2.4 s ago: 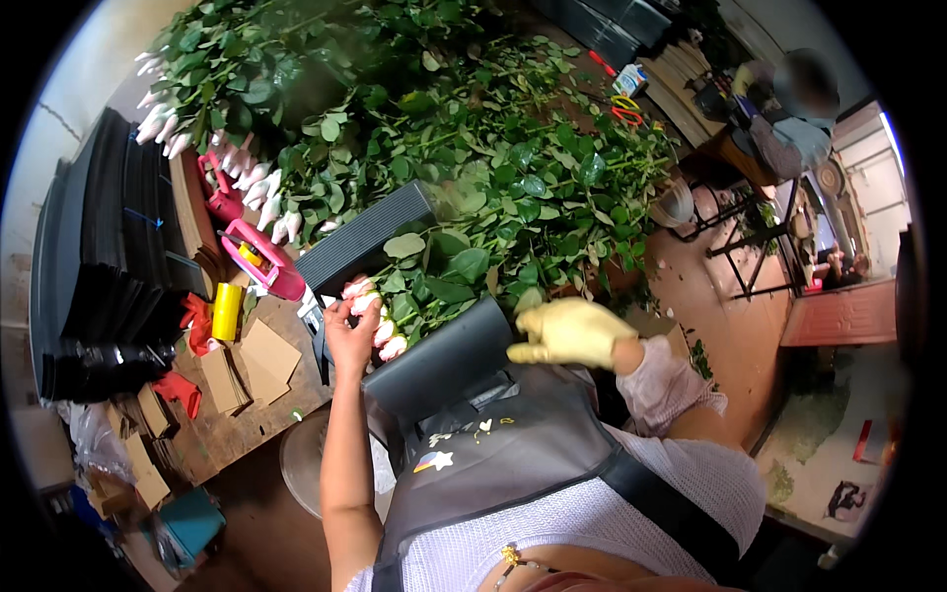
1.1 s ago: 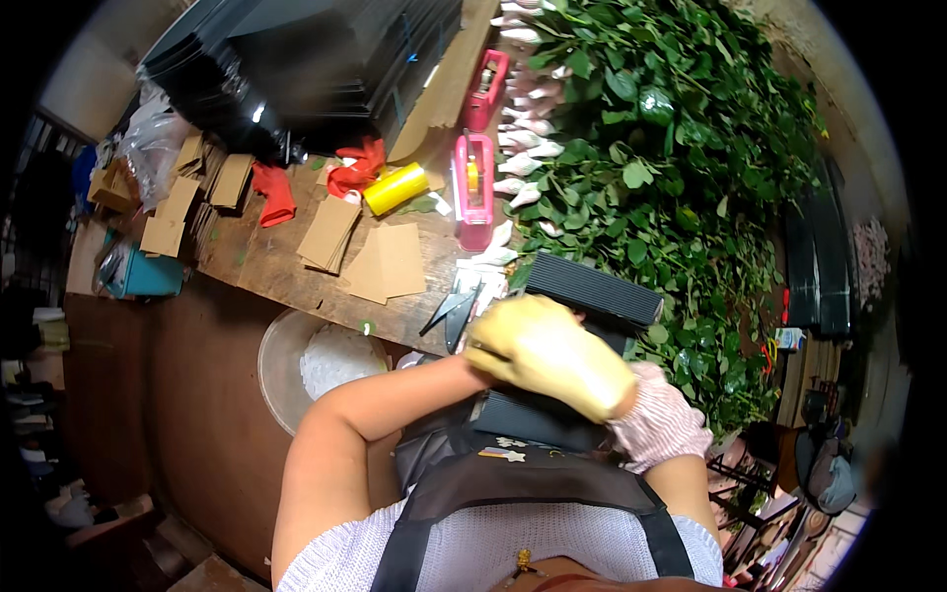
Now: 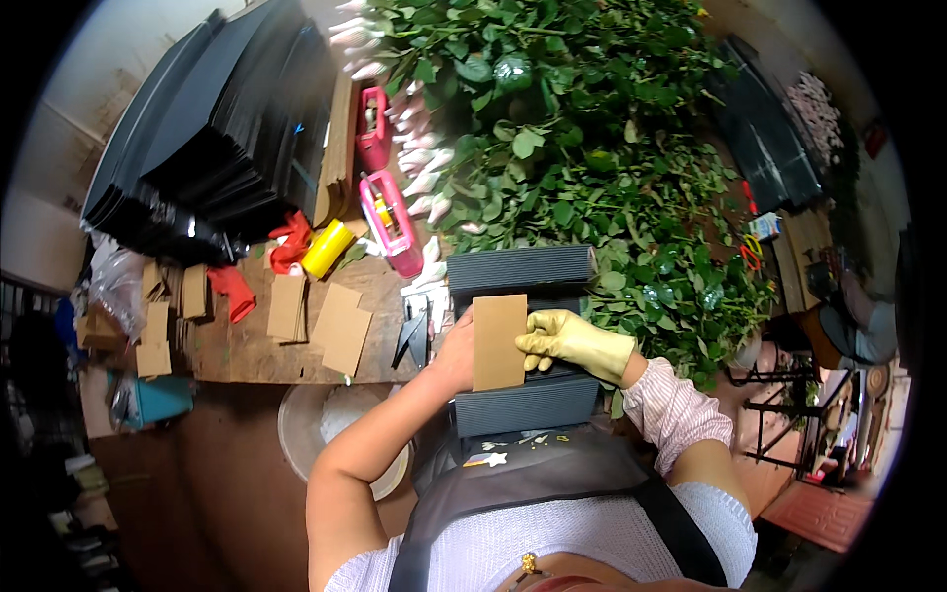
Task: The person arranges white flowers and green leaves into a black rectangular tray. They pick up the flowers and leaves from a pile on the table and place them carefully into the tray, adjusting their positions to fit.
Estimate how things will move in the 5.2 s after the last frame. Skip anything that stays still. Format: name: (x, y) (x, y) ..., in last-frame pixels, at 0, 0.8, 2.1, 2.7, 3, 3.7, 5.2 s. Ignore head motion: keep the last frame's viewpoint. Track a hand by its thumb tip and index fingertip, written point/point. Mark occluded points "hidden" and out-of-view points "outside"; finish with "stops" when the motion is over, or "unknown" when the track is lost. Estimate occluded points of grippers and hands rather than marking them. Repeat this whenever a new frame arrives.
brown cardboard rectangle: (500, 340) (498, 333) (502, 325) (496, 321) stops
leafy rose with white-sleeved bud: hidden hidden (631, 346) (620, 356) (610, 361) stops
leafy rose with white-sleeved bud: hidden hidden hidden hidden (562, 124) (621, 280) hidden
left hand: (518, 360)/(528, 323) (493, 378)/(491, 354) (499, 379)/(475, 300) (490, 372)/(488, 355) (493, 374)/(493, 358) (495, 366)/(495, 353) (499, 366)/(494, 353)
right hand: (518, 340)/(520, 347) (540, 255)/(542, 252) (694, 343)/(697, 337) (549, 160)/(537, 139) (529, 134)/(524, 131) (678, 295)/(664, 271) (547, 137)/(535, 132)

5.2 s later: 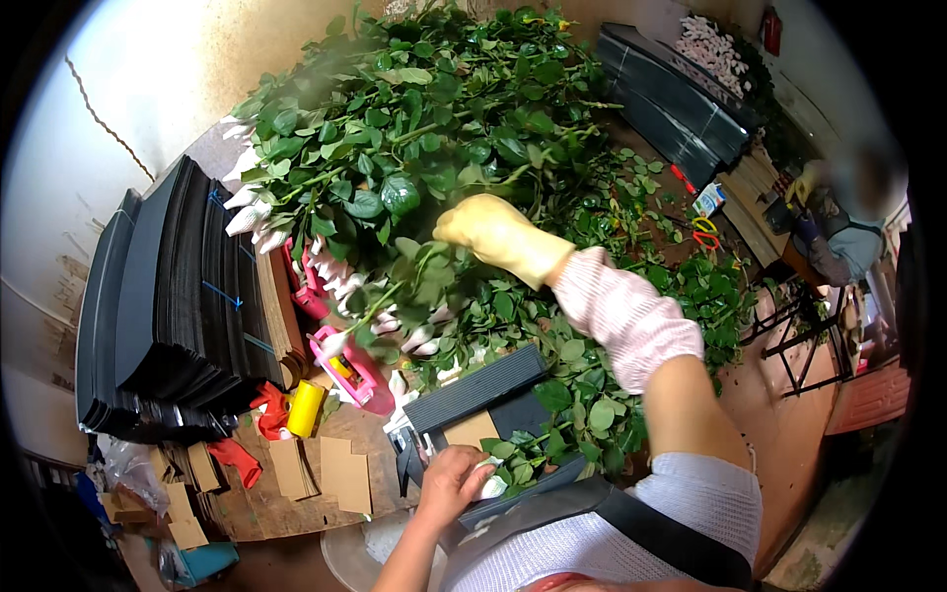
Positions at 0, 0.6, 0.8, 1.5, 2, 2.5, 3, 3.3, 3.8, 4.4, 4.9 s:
leafy rose with white-sleeved bud: (436, 255) (594, 390) (585, 398) hidden hidden hidden hidden hidden hidden hidden hidden
leafy rose with white-sleeved bud: hidden hidden hidden hidden hidden hidden hidden (388, 172) (501, 326) (561, 383) (557, 380)
white mesh bud sleeve: hidden hidden hidden hidden hidden hidden hidden hidden (327, 434) (472, 421) (475, 410)
left hand: (493, 470)/(484, 460) (494, 464)/(480, 430) (493, 468)/(478, 438) (482, 443)/(457, 417) (485, 449)/(463, 413) (488, 455)/(472, 435) (493, 457)/(474, 430) (494, 453)/(470, 426) (484, 442)/(460, 414) (489, 440)/(468, 408) (472, 425)/(467, 433)
right hand: (457, 239)/(444, 239) (634, 374)/(621, 362) (478, 223)/(451, 193) (611, 348)/(594, 348) (617, 346)/(589, 326) (428, 111)/(423, 100) (537, 255)/(523, 235) (449, 219)/(438, 166) (598, 276)/(535, 258) (545, 435)/(526, 409) (506, 409)/(511, 396)

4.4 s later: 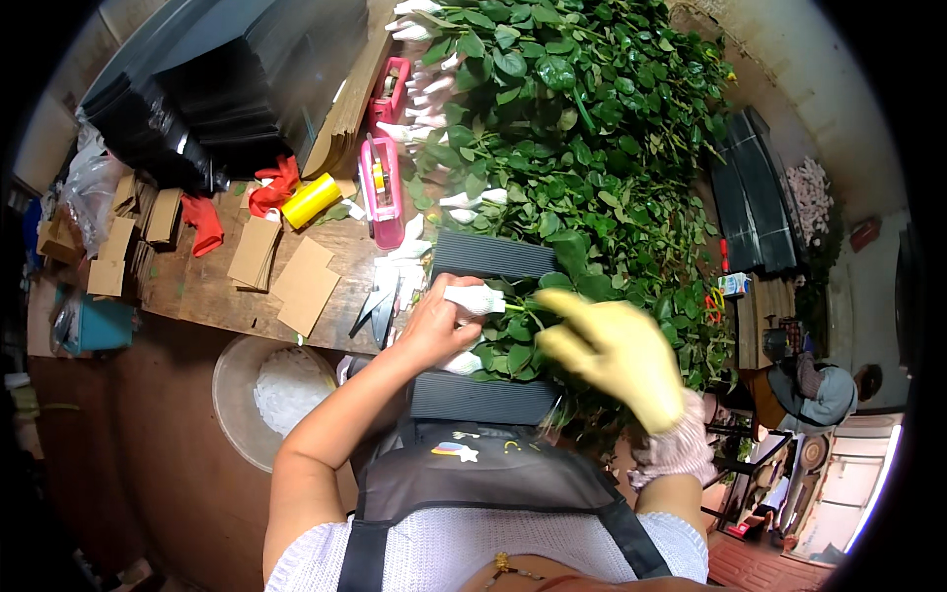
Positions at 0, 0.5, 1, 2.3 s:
white mesh bud sleeve: (473, 299) (488, 289) (474, 294) (436, 281)
left hand: (477, 326)/(478, 286) (483, 298)/(469, 304) (454, 291)/(453, 305) (426, 288)/(425, 282)
right hand: (563, 335)/(559, 302) (511, 308)/(521, 300) stops

